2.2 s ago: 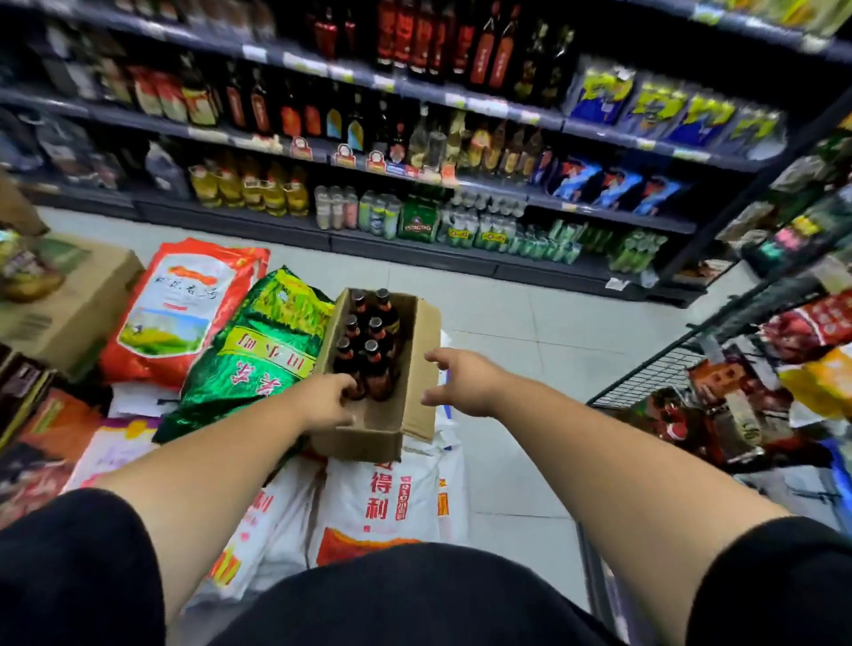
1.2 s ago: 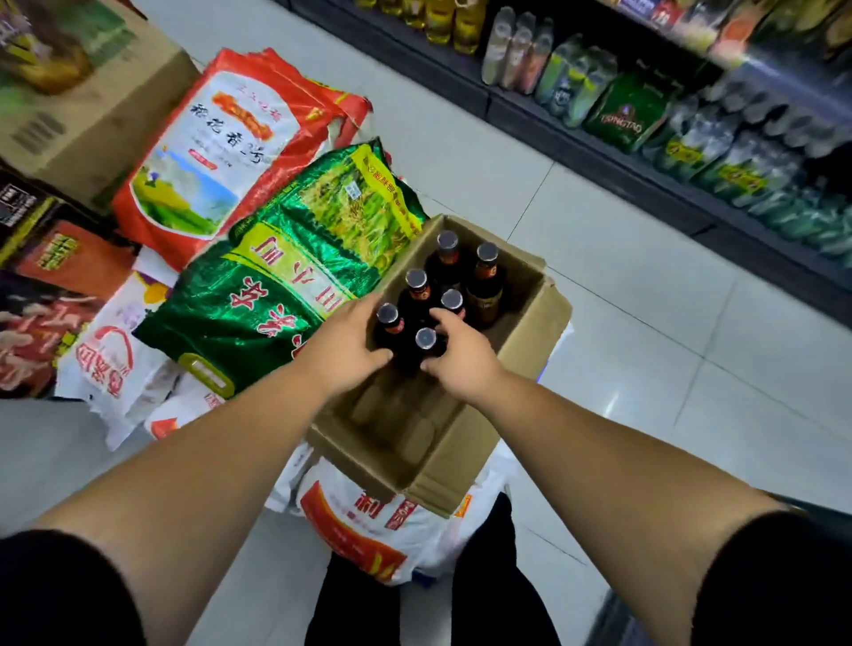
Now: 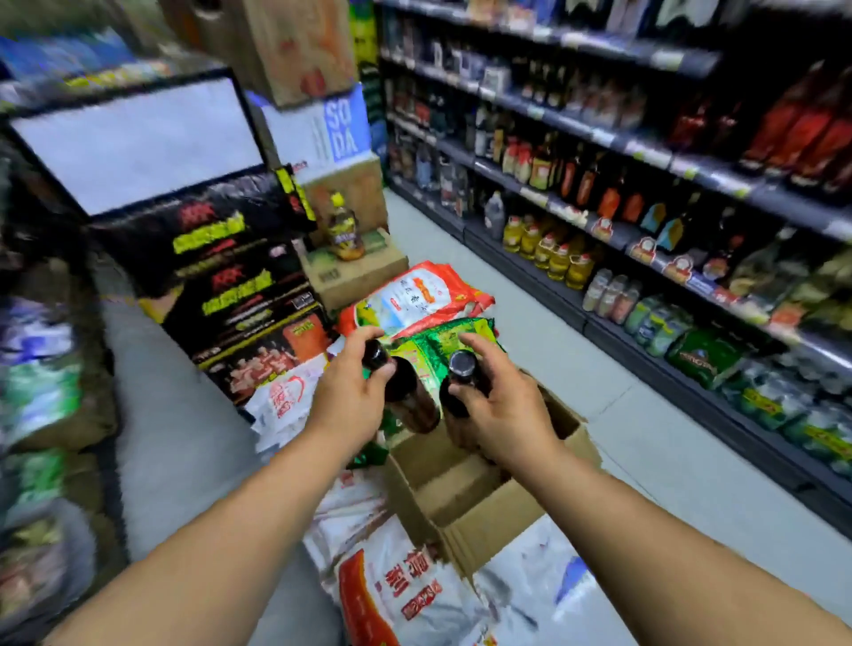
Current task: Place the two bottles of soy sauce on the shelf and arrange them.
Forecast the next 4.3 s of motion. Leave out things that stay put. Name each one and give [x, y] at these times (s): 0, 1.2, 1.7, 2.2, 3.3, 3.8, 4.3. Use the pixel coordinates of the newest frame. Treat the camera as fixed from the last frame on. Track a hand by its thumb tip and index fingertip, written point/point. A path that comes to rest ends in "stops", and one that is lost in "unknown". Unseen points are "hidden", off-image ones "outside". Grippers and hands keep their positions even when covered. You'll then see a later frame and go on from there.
dark soy sauce bottle with red label: [403, 390] outside outside outside outside outside outside
dark soy sauce bottle with red label: [462, 402] outside outside outside outside outside outside
left hand: [392, 367]/[386, 335] outside outside outside outside outside outside
right hand: [451, 389]/[456, 336] outside outside outside outside outside outside

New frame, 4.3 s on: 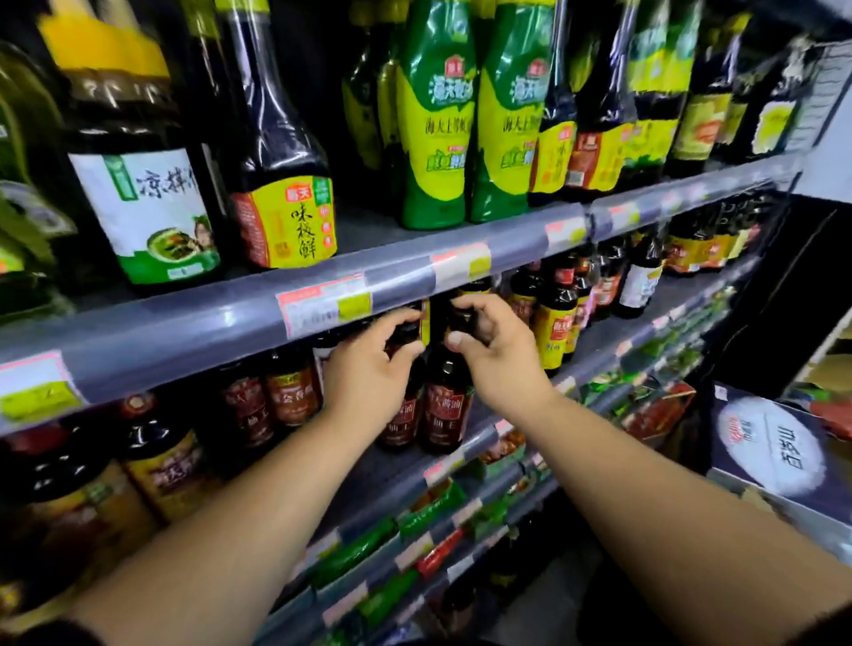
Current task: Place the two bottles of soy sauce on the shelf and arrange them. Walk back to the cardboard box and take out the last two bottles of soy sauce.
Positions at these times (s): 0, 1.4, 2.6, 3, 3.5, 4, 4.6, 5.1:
dark soy sauce bottle with red label: [401, 397] [383, 379] [394, 371] [396, 368] [289, 421] [261, 422] [259, 415] hidden
dark soy sauce bottle with red label: [447, 389] [432, 369] [439, 333] [438, 333] [438, 333] [438, 333] [438, 333] hidden
left hand: [422, 342]/[410, 305] [410, 414]/[368, 368] [419, 401]/[369, 358] [369, 447]/[335, 405] [270, 521]/[252, 492] [305, 502]/[293, 470] [496, 473]/[497, 436] outside
right hand: [456, 341]/[454, 309] [430, 405]/[449, 342] [431, 369]/[449, 318] [398, 412]/[405, 345] [297, 465]/[301, 390] [284, 468]/[290, 411] [529, 489]/[563, 450] outside

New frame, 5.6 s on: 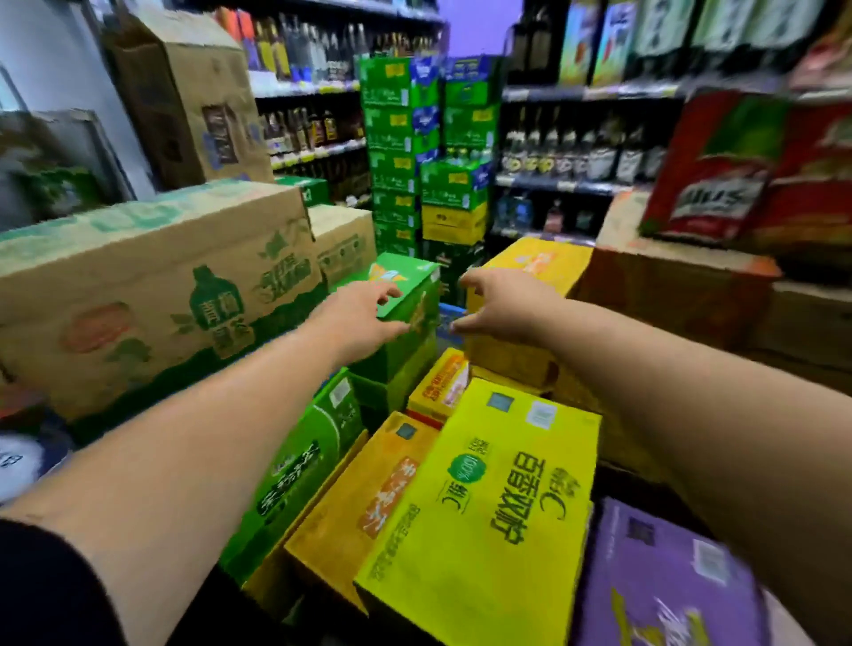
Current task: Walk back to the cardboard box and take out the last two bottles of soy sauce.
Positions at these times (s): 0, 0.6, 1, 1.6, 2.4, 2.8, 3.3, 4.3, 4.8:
left hand: [408, 331]/[401, 298] outside unknown
right hand: [447, 331]/[460, 285] outside unknown

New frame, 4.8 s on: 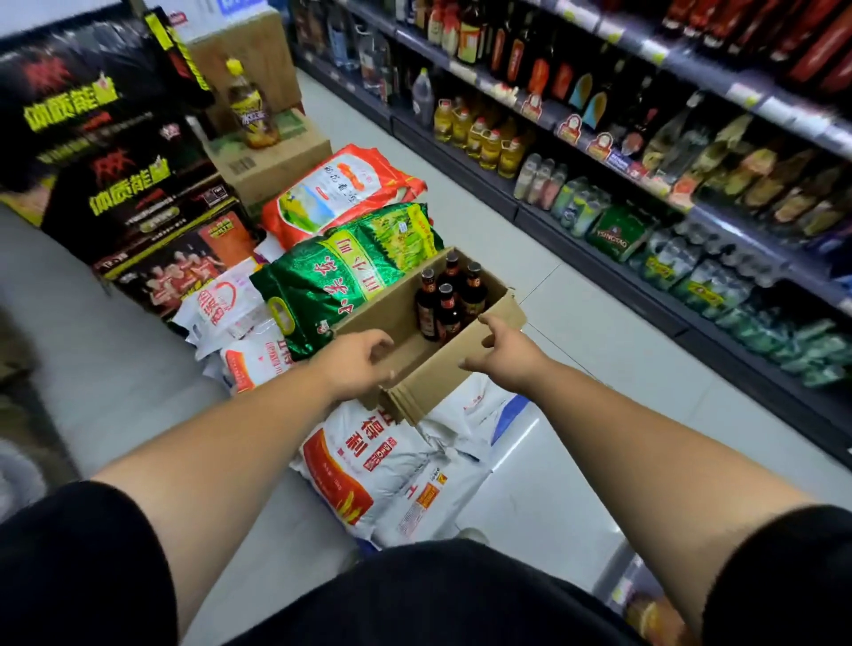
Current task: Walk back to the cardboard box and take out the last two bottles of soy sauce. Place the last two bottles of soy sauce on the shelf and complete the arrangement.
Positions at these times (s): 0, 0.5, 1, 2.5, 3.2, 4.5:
dark soy sauce bottle with red label: [449, 316] [449, 316] [453, 317] outside outside outside
dark soy sauce bottle with yellow label: [474, 293] [474, 293] [473, 293] outside outside outside
left hand: [394, 373]/[391, 343] [440, 331]/[432, 309] [459, 302]/[445, 276] outside outside outside
right hand: [458, 361]/[481, 312] [483, 300]/[488, 270] [474, 287]/[469, 257] outside outside outside

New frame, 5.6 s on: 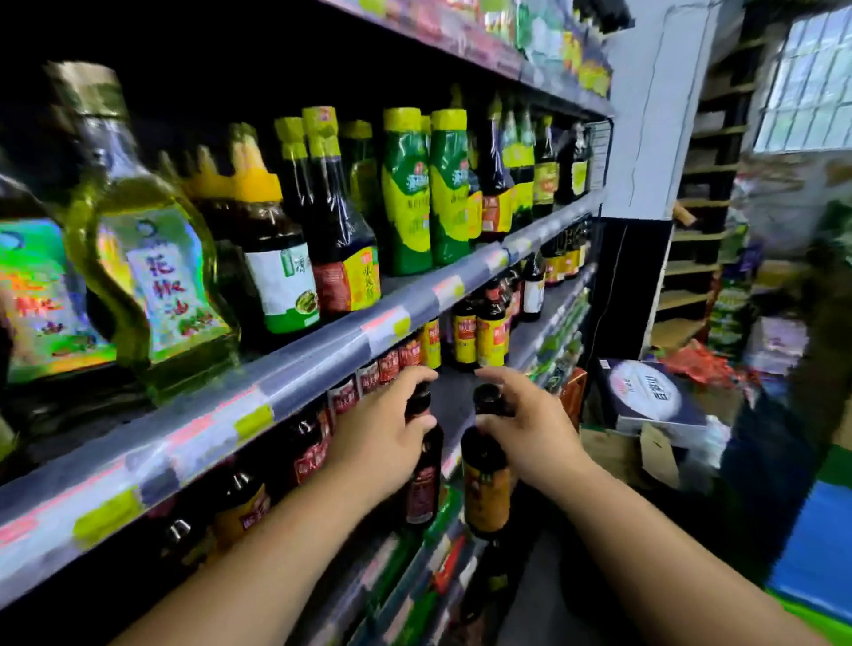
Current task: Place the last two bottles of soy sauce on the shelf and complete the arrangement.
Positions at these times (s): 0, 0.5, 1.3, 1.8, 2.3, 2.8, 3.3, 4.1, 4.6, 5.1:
dark soy sauce bottle with red label: [422, 462] [420, 406] [393, 434] [376, 438] [367, 432] [365, 432] [370, 428] [349, 430] stops
dark soy sauce bottle with yellow label: [486, 466] [455, 391] [420, 409] [403, 415] [391, 413] [394, 410] [397, 406] [378, 411] stops
left hand: [432, 413]/[436, 374] [431, 376]/[424, 340] [402, 385]/[386, 355] [404, 425]/[386, 384] [398, 445]/[375, 396] [404, 437]/[342, 399] [406, 448]/[360, 406] [385, 450]/[347, 410] [379, 448]/[343, 407] [377, 446]/[341, 404]
right hand: [477, 417]/[475, 369] [461, 359]/[459, 329] [419, 384]/[406, 338] [410, 404]/[388, 377] [411, 444]/[411, 374] [412, 440]/[417, 367] [418, 442]/[420, 368] [399, 437]/[401, 370] [391, 433]/[396, 369] [391, 433]/[392, 375]

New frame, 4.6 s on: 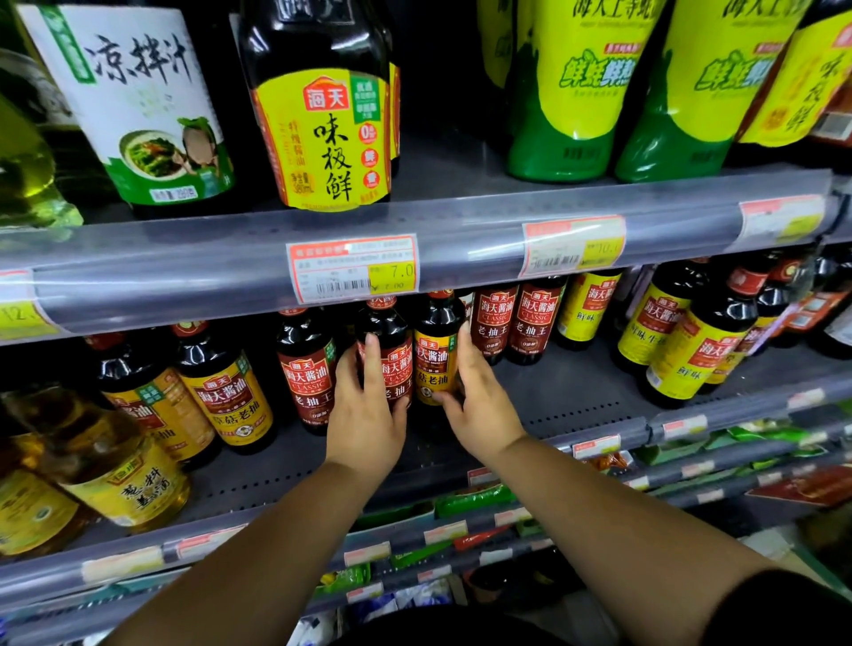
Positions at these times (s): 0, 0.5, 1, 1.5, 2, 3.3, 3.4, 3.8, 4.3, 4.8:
left hand: [408, 400]/[370, 333] [409, 396]/[371, 328] [407, 391]/[363, 326] [407, 415]/[361, 338] [392, 468]/[393, 413] outside outside outside outside unknown
right hand: [437, 390]/[468, 321] [440, 390]/[455, 327] [436, 390]/[455, 326] [431, 403]/[463, 330] [426, 446]/[458, 385] outside outside outside outside outside

